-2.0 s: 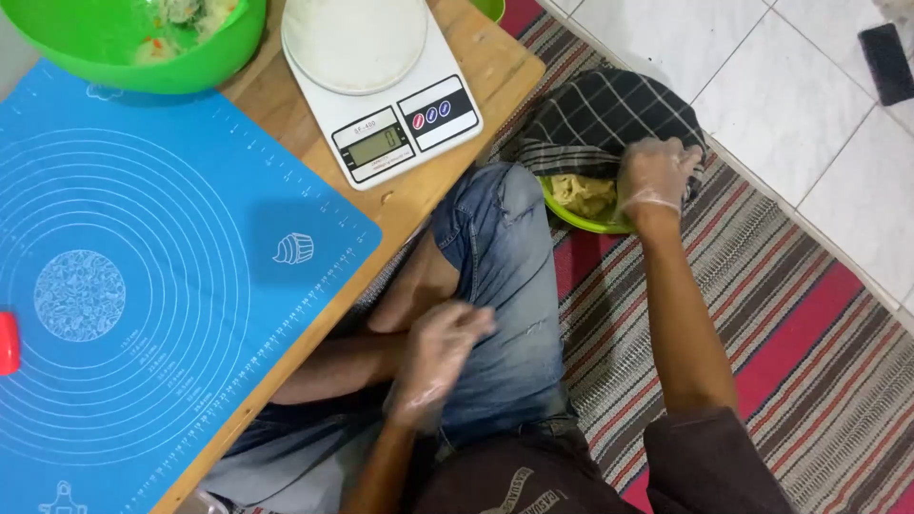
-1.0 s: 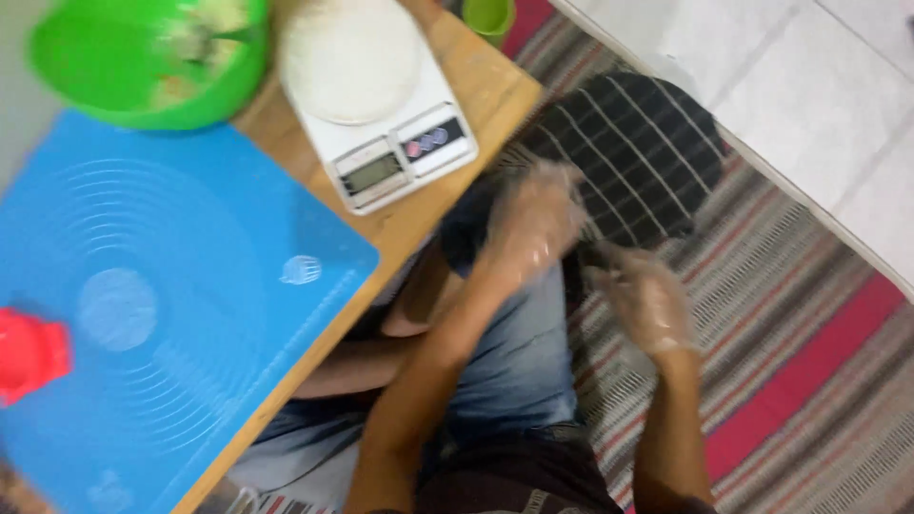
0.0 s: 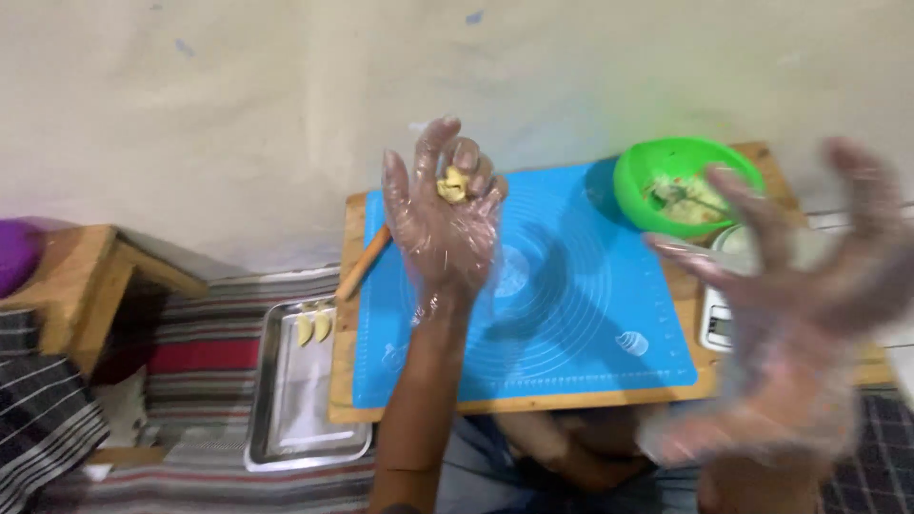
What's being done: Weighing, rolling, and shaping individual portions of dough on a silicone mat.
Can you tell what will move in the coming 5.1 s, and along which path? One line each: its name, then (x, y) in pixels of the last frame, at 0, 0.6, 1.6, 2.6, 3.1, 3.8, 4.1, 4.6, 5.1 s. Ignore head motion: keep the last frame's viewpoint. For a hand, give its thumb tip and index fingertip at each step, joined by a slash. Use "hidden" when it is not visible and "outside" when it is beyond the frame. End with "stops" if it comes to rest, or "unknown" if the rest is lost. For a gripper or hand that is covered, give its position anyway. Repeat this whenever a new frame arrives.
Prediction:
small piece of dough: (454, 184) hidden hidden (406, 220) (433, 200) (440, 233) (454, 229) (454, 226) (448, 223)
left hand: (390, 156)/(445, 124) (567, 313)/(542, 285) (428, 183)/(438, 167) (346, 209)/(397, 151) (438, 205)/(436, 183) (447, 225)/(444, 228) (458, 232)/(454, 231) (453, 229)/(450, 221) (445, 217)/(440, 216)
right hand: (644, 446)/(887, 185) (510, 198)/(628, 95) (455, 298)/(459, 273) (401, 222)/(392, 194) (435, 219)/(441, 193) (453, 233)/(454, 205) (452, 226)/(452, 199) (459, 230)/(458, 204) (458, 234)/(457, 216)

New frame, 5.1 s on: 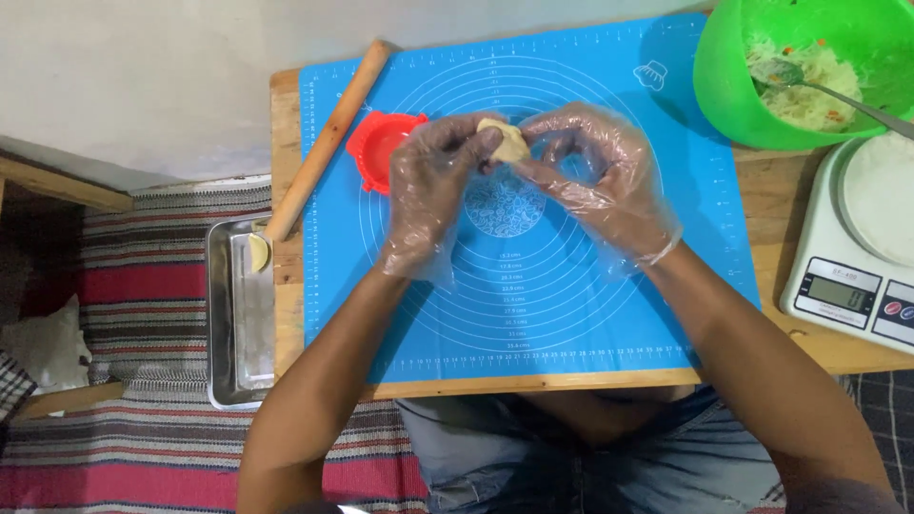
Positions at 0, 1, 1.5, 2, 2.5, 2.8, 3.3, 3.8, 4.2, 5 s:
small piece of dough: (504, 141) (513, 144) (510, 135) (531, 159) (525, 138) (530, 152) (525, 145) (527, 140) (527, 143) (516, 143)
left hand: (501, 130)/(490, 123) (502, 148)/(497, 117) (512, 138)/(506, 142) (508, 154)/(512, 160) (533, 176)/(518, 147) (523, 164)/(513, 166) (518, 167)/(513, 162) (528, 171)/(515, 162) (519, 168)/(505, 173) (489, 135)/(487, 110)
right hand: (519, 165)/(523, 132) (521, 174)/(532, 138) (521, 187)/(548, 134) (539, 137)/(524, 132) (541, 139)/(546, 142) (532, 154)/(526, 139) (530, 155)/(529, 135) (544, 134)/(540, 152) (545, 137)/(540, 142) (533, 163)/(552, 98)

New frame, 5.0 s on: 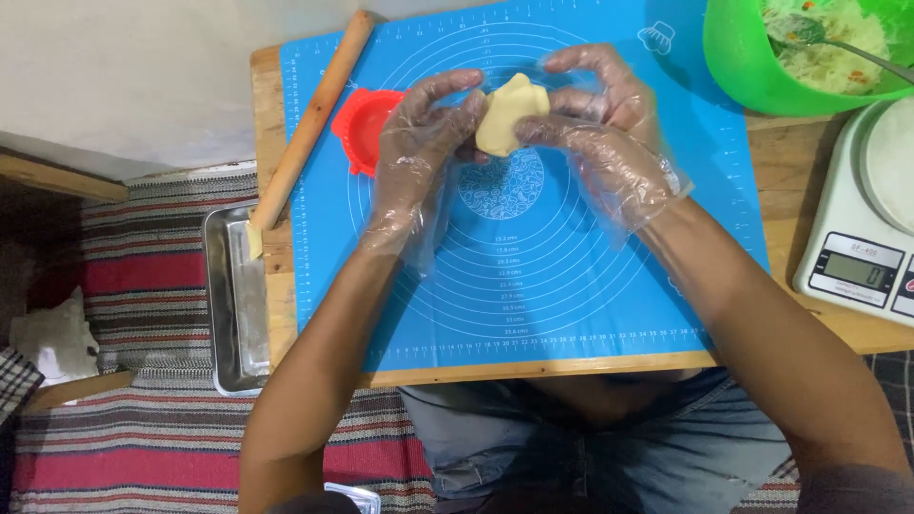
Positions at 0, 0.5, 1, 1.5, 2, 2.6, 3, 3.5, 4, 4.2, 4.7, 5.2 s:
small piece of dough: (510, 114) (501, 106) (506, 131) (501, 141) (494, 139) (505, 132) (505, 144) (511, 142) (514, 147) (521, 151) (511, 129) (501, 125)
left hand: (479, 107)/(478, 79) (491, 116)/(482, 97) (514, 147)/(507, 93) (502, 131)/(495, 115) (494, 123)/(480, 119) (497, 123)/(485, 120) (505, 137)/(503, 120) (509, 138)/(506, 120) (504, 138)/(504, 126) (515, 143)/(511, 129) (510, 143)/(507, 105) (497, 124)/(492, 110)
right hand: (529, 136)/(548, 63) (544, 104)/(522, 94) (521, 132)/(520, 117) (510, 151)/(516, 129) (512, 152)/(513, 122) (509, 163)/(507, 127) (509, 168)/(512, 148) (507, 156)/(512, 137) (506, 154)/(516, 152) (510, 167)/(511, 151) (524, 141)/(524, 121) (526, 131)/(536, 104)

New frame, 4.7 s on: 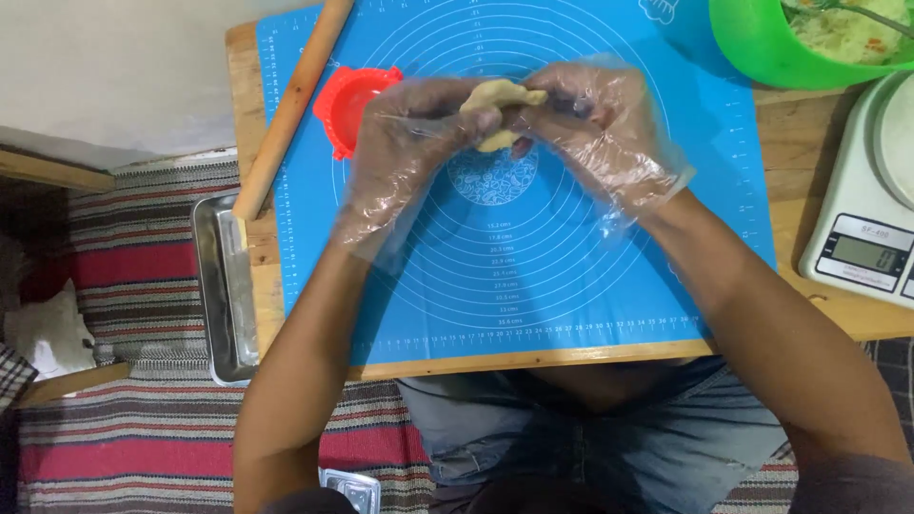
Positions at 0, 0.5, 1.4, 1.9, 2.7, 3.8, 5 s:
small piece of dough: (498, 111) (487, 108) (487, 100) (473, 121) (499, 108) (491, 108) (495, 117)
left hand: (497, 126)/(492, 86) (482, 106)/(478, 92) (485, 113)/(479, 68) (479, 113)/(459, 104) (485, 111)/(486, 102) (482, 114)/(476, 108) (478, 105)/(477, 109)
right hand: (512, 123)/(511, 102) (514, 113)/(524, 83) (497, 118)/(502, 80) (494, 143)/(489, 107) (512, 108)/(515, 84) (527, 85)/(515, 86) (502, 133)/(502, 101)

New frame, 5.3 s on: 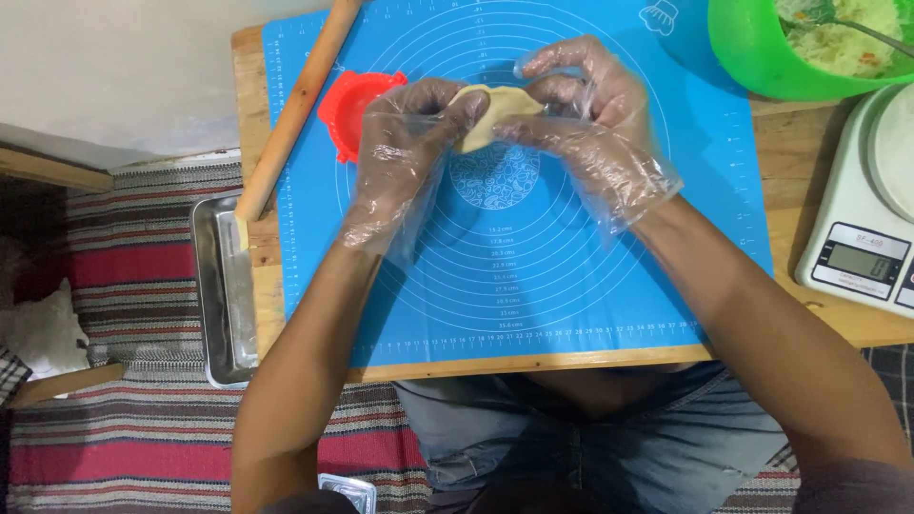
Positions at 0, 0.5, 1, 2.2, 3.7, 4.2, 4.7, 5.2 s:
small piece of dough: (494, 114) (492, 129) (492, 124) (496, 110) (502, 85) (498, 102) (488, 125) (495, 129)
left hand: (480, 106)/(482, 104) (489, 118)/(485, 116) (496, 112)/(488, 113) (482, 116)/(484, 89) (495, 114)/(494, 84) (488, 107)/(484, 107) (487, 112)/(489, 104) (487, 103)/(491, 106)
right hand: (507, 141)/(530, 72) (506, 157)/(529, 86) (502, 154)/(527, 84) (505, 124)/(516, 91) (522, 112)/(541, 82) (516, 122)/(517, 97) (501, 134)/(499, 86) (506, 129)/(507, 109)

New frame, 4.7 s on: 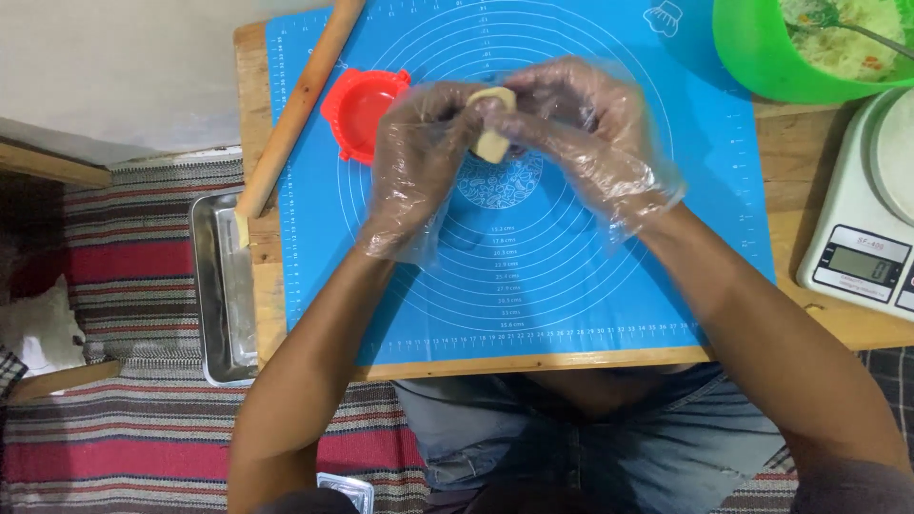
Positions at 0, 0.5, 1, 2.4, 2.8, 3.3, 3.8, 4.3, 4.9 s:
small piece of dough: (491, 123) (499, 127) (504, 127) (519, 106) (527, 125) (526, 138) (523, 129) (504, 124) (498, 126)
left hand: (490, 110)/(492, 102) (491, 100)/(495, 104) (493, 101)/(493, 87) (503, 127)/(500, 117) (510, 129)/(492, 149) (516, 140)/(507, 134) (519, 133)/(509, 136) (492, 104)/(494, 126) (473, 91)/(481, 123)
right hand: (504, 132)/(504, 83) (509, 127)/(511, 107) (527, 105)/(527, 96) (528, 102)/(528, 103) (522, 107)/(521, 105) (511, 116)/(511, 100) (528, 95)/(537, 129) (512, 124)/(524, 73) (509, 129)/(524, 65)

